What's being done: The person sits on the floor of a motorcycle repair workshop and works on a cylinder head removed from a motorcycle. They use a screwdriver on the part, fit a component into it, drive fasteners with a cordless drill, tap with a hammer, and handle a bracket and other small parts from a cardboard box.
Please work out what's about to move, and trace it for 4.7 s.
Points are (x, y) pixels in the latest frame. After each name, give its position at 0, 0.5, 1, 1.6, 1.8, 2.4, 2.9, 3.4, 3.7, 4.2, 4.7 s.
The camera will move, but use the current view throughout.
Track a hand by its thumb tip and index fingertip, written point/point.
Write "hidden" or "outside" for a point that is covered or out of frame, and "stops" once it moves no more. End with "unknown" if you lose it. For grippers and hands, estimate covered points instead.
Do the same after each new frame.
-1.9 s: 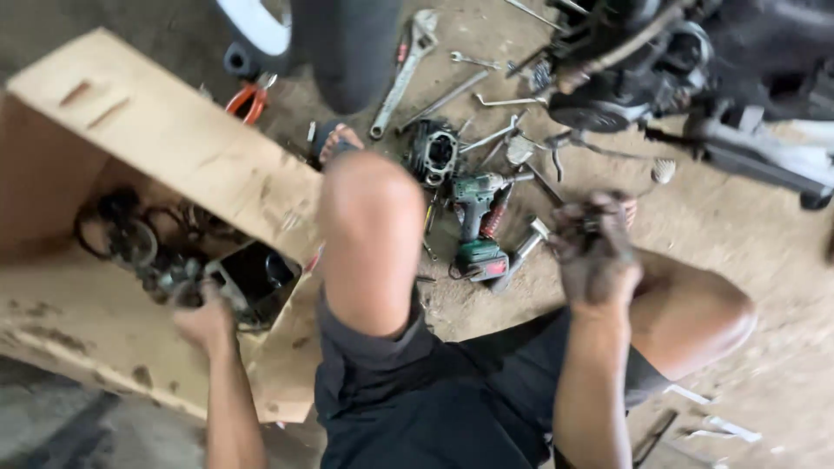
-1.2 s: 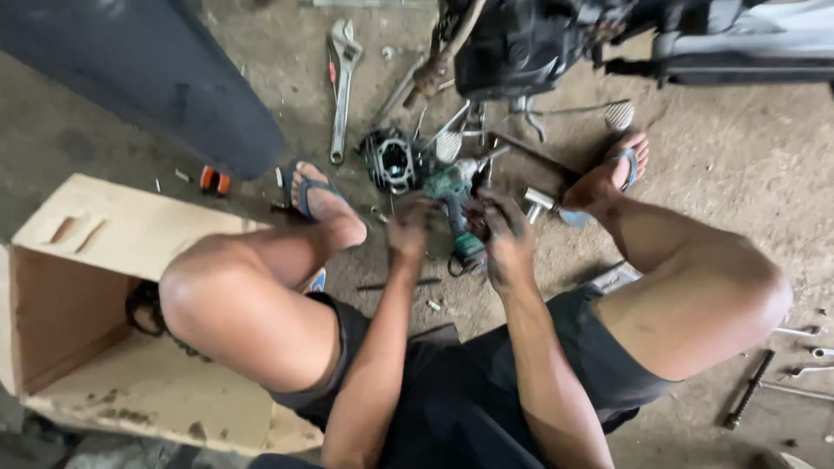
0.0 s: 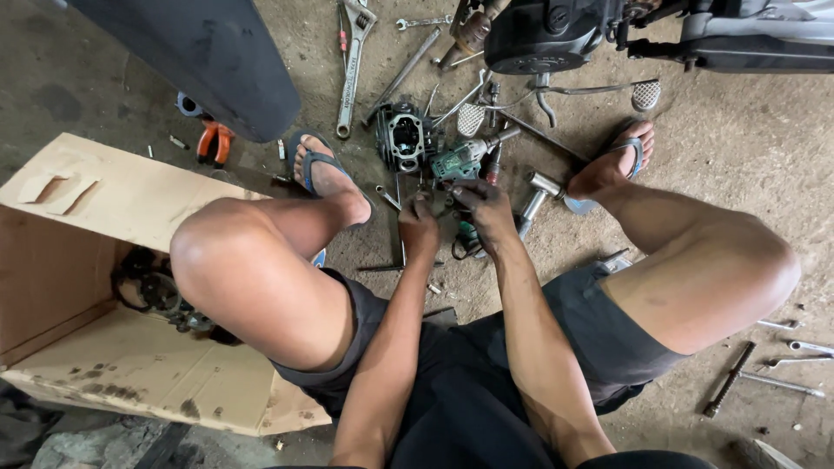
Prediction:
motorcycle cylinder head: (404, 137) (404, 137) (404, 137) (404, 137) (404, 137) (404, 137) (404, 137) (404, 137) (402, 140) (398, 157) (404, 184)
small dark metal engine parts: (453, 193) (452, 196) (446, 190) (434, 195) (429, 153) (405, 133) (398, 132) (406, 125) (419, 143) (439, 172) (457, 197)
small metal rocker arm: (425, 198) (432, 200) (432, 195) (413, 192) (410, 200) (407, 201) (404, 192) (379, 179) hidden hidden hidden
left hand: (418, 198)/(427, 199) (428, 196)/(432, 196) (429, 183)/(434, 189) (413, 188)/(408, 183) (408, 196)/(411, 189) (411, 199)/(416, 190) (411, 184)/(408, 181) (380, 161)/(379, 169) (385, 135)/(380, 149) (396, 165)/(390, 175) (405, 191)/(398, 202)
right hand: (457, 189)/(459, 184) (451, 190)/(456, 188) (445, 191)/(447, 193) (430, 202)/(430, 190) (420, 168)/(426, 147) (398, 134)/(400, 127) (399, 135)/(406, 127) (400, 125)/(403, 120) (438, 129)/(442, 130) (443, 177)/(444, 166) (460, 206)/(451, 196)

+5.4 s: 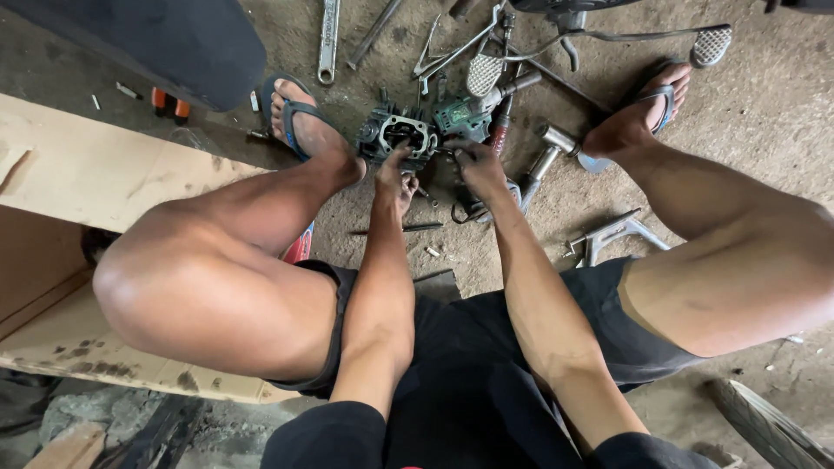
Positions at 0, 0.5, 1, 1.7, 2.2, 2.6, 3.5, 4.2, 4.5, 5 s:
small metal rocker arm: (408, 185) (409, 184) (410, 187) (411, 188) (411, 188) (401, 173) (379, 138) (385, 140) stops
left hand: (407, 149)/(405, 142) (409, 148)/(410, 138) (410, 150)/(411, 141) (410, 151)/(412, 141) (405, 146)/(408, 155) (374, 150)/(386, 158) (387, 133)/(382, 131) (393, 138)/(391, 148) (389, 138)/(393, 142) (391, 141)/(387, 138)
right hand: (449, 150)/(447, 148) (445, 147)/(446, 134) (444, 145)/(443, 133) (441, 148)/(438, 137) (440, 146)/(443, 139) (456, 143)/(458, 141) (420, 142)/(414, 133) (434, 147)/(427, 136) (431, 147)/(427, 138) (431, 138)/(430, 135)

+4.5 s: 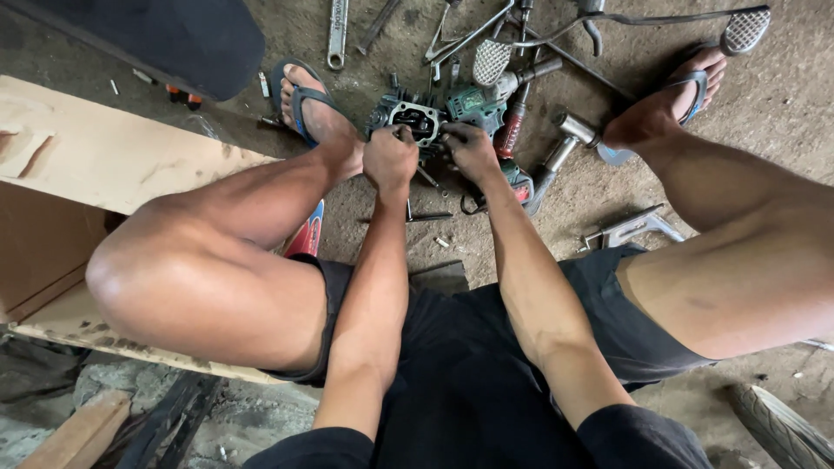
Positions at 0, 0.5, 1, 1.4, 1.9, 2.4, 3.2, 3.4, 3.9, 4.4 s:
left hand: (403, 130)/(407, 134) (405, 133)/(401, 129) (411, 138)/(397, 132) (411, 133)/(397, 129) (404, 123)/(402, 119) (402, 113)/(400, 117) (407, 141)/(403, 129) (401, 129)/(408, 125) (386, 127)/(386, 133) (392, 129)/(395, 137)

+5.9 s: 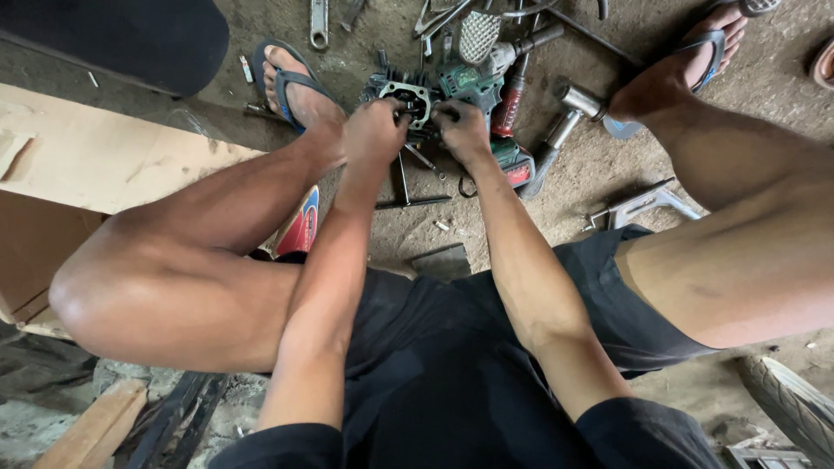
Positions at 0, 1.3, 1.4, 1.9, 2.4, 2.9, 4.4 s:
left hand: (400, 117)/(401, 110) (391, 100)/(389, 100) (392, 100)/(389, 98) (389, 101)/(386, 92) (387, 99)/(386, 89) (382, 99)/(383, 91) (406, 114)/(401, 104)
right hand: (436, 115)/(435, 110) (419, 119)/(422, 105) (418, 120)/(422, 107) (417, 120)/(423, 106) (412, 104)/(425, 86) (411, 111)/(412, 106) (458, 107)/(456, 102)

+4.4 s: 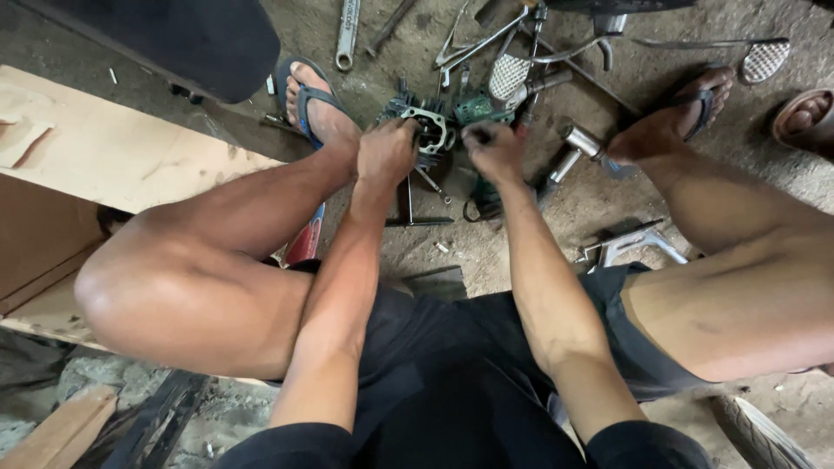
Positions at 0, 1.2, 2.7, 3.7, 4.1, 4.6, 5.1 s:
left hand: (417, 139)/(413, 130) (416, 126)/(419, 125) (428, 128)/(428, 130) (420, 124)/(429, 121) (411, 128)/(423, 117) (408, 128)/(418, 114) (402, 129)/(394, 118)
right hand: (469, 137)/(467, 133) (447, 149)/(451, 141) (443, 152)/(444, 139) (433, 152)/(434, 142) (438, 154)/(434, 142) (432, 140)/(435, 142) (432, 139)/(438, 146)

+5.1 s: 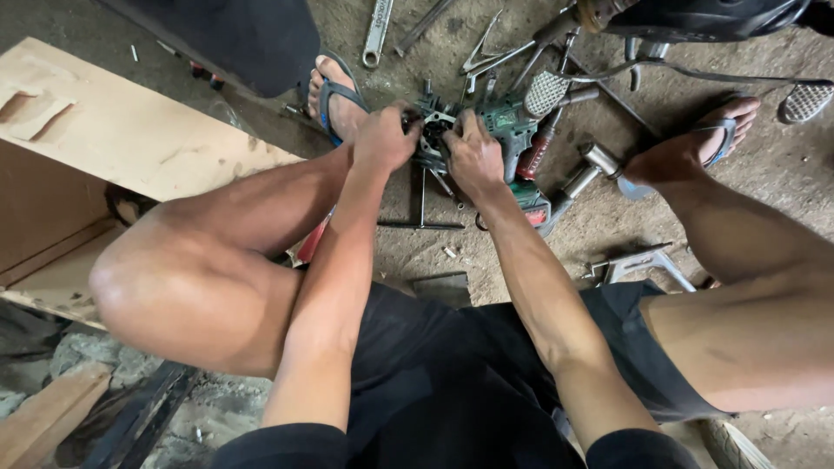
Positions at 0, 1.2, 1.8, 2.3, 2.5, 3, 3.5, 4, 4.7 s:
left hand: (419, 127)/(411, 115) (434, 143)/(436, 135) (447, 142)/(448, 135) (437, 136)/(447, 135) (440, 130)/(443, 130) (448, 148)/(446, 143) (439, 140)/(437, 146) (453, 124)/(452, 131) (436, 130)/(439, 110)
right hand: (449, 139)/(453, 147) (463, 133)/(466, 131) (474, 120)/(477, 121) (479, 120)/(482, 115) (476, 126)/(479, 118) (484, 152)/(481, 140) (500, 138)/(499, 128) (467, 130)/(471, 119) (486, 148)/(489, 134)

